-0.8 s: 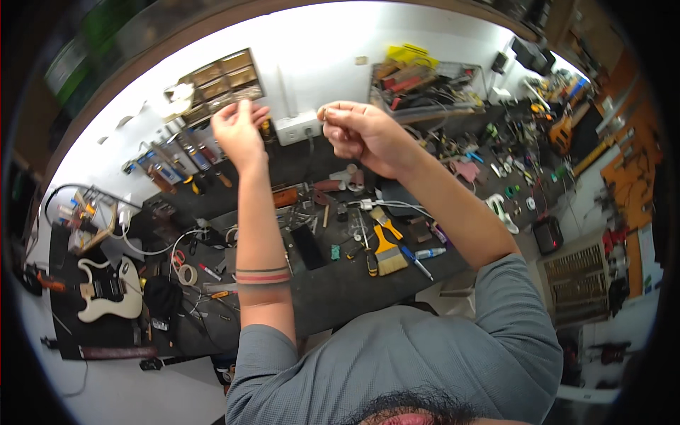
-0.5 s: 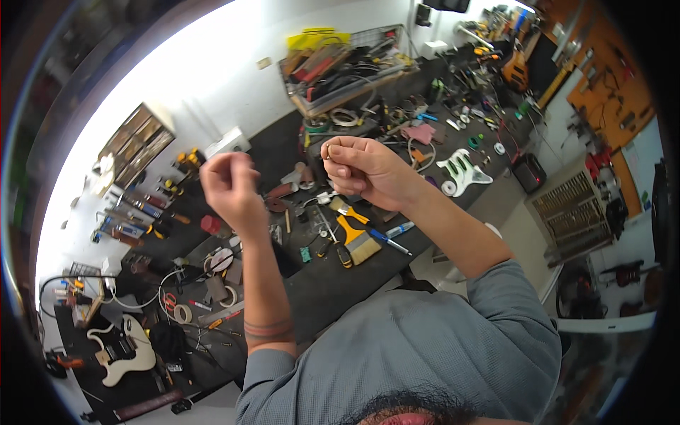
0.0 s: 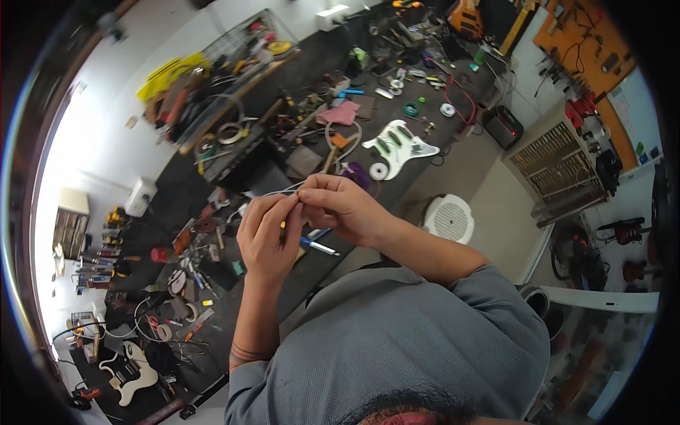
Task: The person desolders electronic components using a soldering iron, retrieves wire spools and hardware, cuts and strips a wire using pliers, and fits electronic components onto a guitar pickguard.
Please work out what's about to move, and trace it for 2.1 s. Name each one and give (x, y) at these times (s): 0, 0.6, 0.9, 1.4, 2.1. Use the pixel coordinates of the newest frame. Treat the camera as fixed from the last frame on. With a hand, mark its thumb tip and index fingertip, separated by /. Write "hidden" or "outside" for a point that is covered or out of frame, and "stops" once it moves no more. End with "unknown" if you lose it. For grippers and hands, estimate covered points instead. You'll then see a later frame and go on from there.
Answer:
small electronic component: (297, 194) (435, 184) (436, 183) (434, 163) (424, 121)
left hand: (294, 204)/(292, 197) (432, 186)/(433, 181) (432, 183)/(433, 179) (432, 165)/(431, 161) (437, 202)/(423, 199)
right hand: (304, 191)/(302, 198) (435, 187)/(431, 193) (437, 185)/(432, 190) (436, 161)/(435, 165) (426, 122)/(428, 119)

